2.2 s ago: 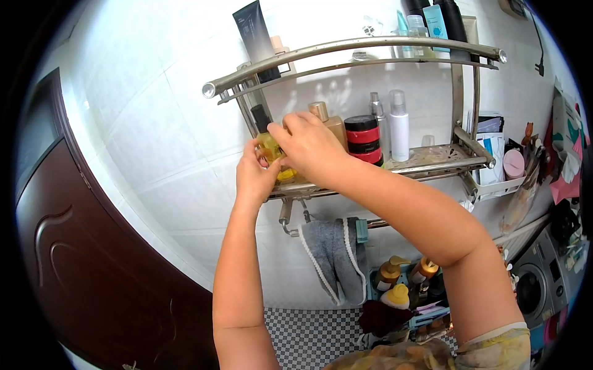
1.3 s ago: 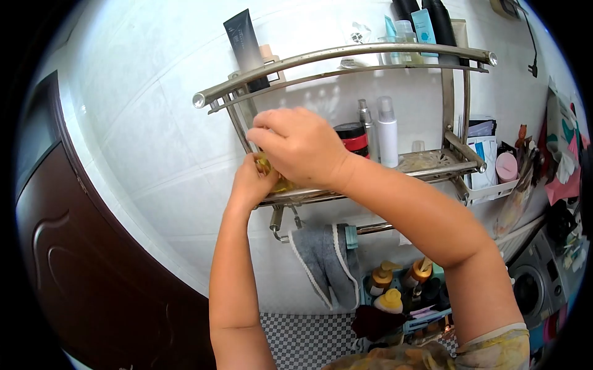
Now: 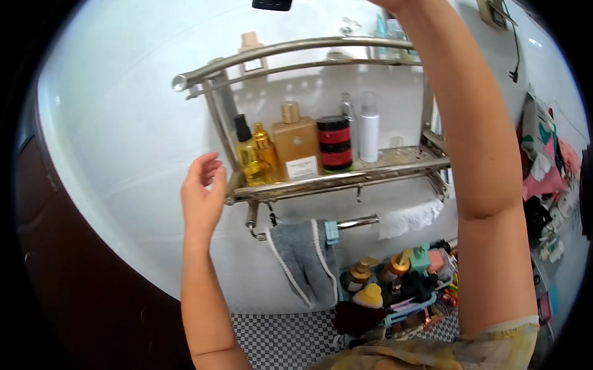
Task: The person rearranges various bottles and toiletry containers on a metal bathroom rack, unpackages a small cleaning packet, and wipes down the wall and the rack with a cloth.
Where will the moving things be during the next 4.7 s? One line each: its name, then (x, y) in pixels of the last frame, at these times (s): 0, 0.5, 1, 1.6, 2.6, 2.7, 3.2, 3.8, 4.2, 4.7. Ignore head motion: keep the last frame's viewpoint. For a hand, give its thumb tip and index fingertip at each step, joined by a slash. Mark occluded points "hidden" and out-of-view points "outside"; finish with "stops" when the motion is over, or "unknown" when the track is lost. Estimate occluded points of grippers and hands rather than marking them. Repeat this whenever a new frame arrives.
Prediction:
black and grey gradient tube: (307, 54) (396, 101) (374, 124) (376, 123) (380, 121) stops
square beige foundation bottle: (252, 55) (252, 55) (252, 55) (252, 55) (258, 62) (255, 61) outside (447, 127) (423, 122) (394, 141)

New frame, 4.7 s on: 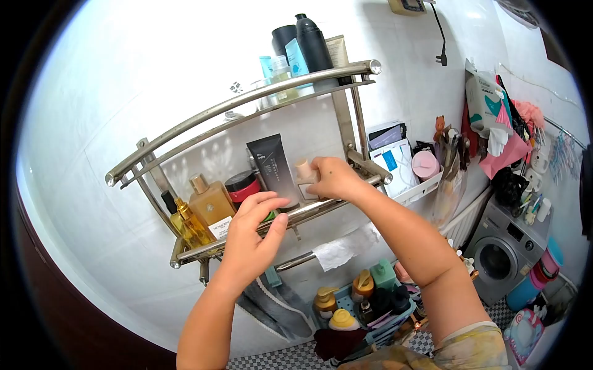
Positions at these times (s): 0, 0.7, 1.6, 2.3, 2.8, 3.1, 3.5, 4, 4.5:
black and grey gradient tube: (273, 170) (266, 190) (253, 185) (266, 176) stops
black bottle with narrow neck: (315, 52) (315, 52) (315, 52) (315, 52) (315, 52) (315, 52) (315, 50) (319, 20) (348, 123)
left hand: (281, 218)/(285, 202) (269, 219)/(274, 204) (260, 206)/(258, 198) (257, 209)/(256, 201) (254, 223)/(254, 215) (253, 228)/(253, 220) stops
right hand: (311, 191)/(314, 173) (309, 199)/(309, 175) (272, 202)/(272, 185) (272, 187)/(281, 169) (332, 68)/(329, 51) (315, 35)/(327, 24) (300, 44)/(322, 44) (304, 1)/(322, 1) (351, 111)/(347, 95)

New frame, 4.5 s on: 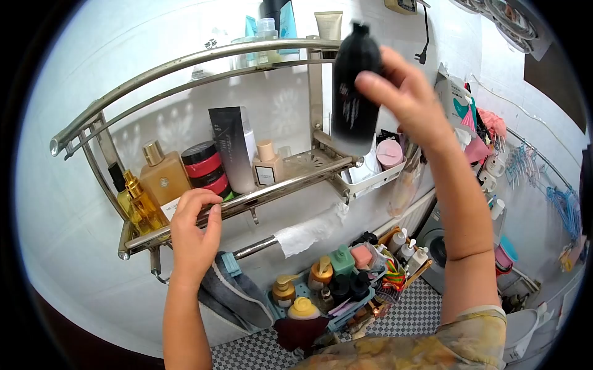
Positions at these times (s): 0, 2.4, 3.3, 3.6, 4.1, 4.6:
black bottle with narrow neck: (355, 91) (319, 119) stops
small beige tube: (329, 30) (326, 30) (317, 145) (321, 145) stops
right hand: (358, 80)/(351, 65) (323, 23)/(336, 13) (320, 143)/(322, 128) (325, 143)/(329, 132) (325, 145)/(332, 131) (315, 30)/(325, 9)

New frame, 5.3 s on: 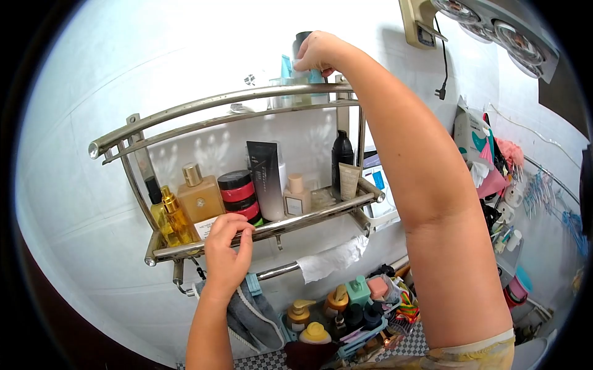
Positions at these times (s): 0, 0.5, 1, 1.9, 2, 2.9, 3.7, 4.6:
small clear bottle of pale liquid: (300, 87) (312, 46) (352, 132) (313, 189) stops
light blue tube with white cap: (317, 81) (334, 51) (391, 128) (327, 193) (325, 194) (322, 186) stops
black cylindrical bottle: (303, 43) (303, 43) (303, 43) (303, 43) (303, 43) (303, 43) (314, 60) (367, 110)
right hand: (295, 72)/(307, 64) (321, 23)/(329, 24) (370, 108)/(367, 96) (310, 177)/(312, 163) (310, 177)/(312, 166) (345, 73)/(348, 65) (308, 75)/(329, 59) (361, 132)/(371, 91)

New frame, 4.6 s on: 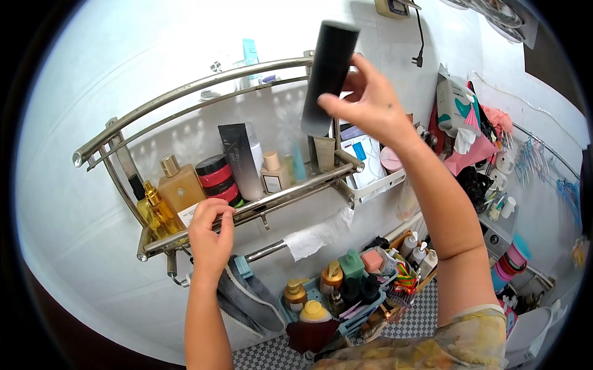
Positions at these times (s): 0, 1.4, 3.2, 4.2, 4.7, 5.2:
black cylindrical bottle: (329, 79) (290, 116) (291, 132) (291, 126) stops
clear plastic cap: (246, 75) (246, 75) (246, 75) (246, 75) (247, 74) (264, 34)
right hand: (323, 100)/(333, 60) (295, 132)/(300, 97) (289, 133)/(302, 111) (287, 42)/(292, 39) (231, 72)/(259, 64) (261, 43)/(258, 15)

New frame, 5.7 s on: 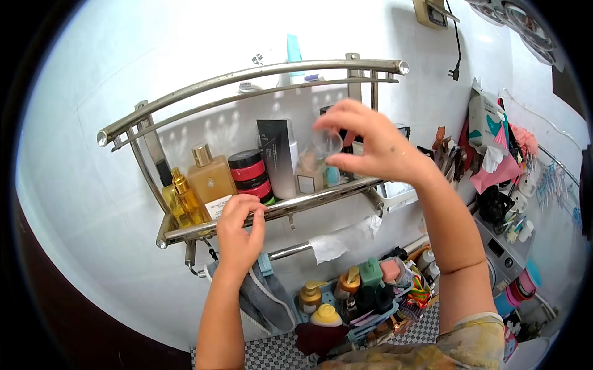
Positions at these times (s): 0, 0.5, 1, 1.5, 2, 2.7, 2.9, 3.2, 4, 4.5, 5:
clear plastic cap: (325, 143) (313, 149) (307, 150) stops
white cleaning packet: (256, 68) (256, 68) (256, 68) (256, 68) (256, 68) (259, 67) (258, 63) (260, 44) (338, 150) (326, 227) (324, 233)
slim turquoise tube: (294, 53) (294, 53) (294, 53) (294, 53) (294, 53) (286, 62) (283, 60) (285, 46) (362, 90) (347, 187) (345, 195)
right hand: (336, 160)/(320, 129) (319, 159)/(310, 134) (318, 142)/(313, 125) (323, 41)/(323, 26) (260, 61)/(277, 41) (271, 59)/(282, 60) (270, 50)/(276, 54) (276, 32)/(281, 35) (357, 119)/(357, 118) (340, 207)/(341, 200) (339, 215)/(340, 207)

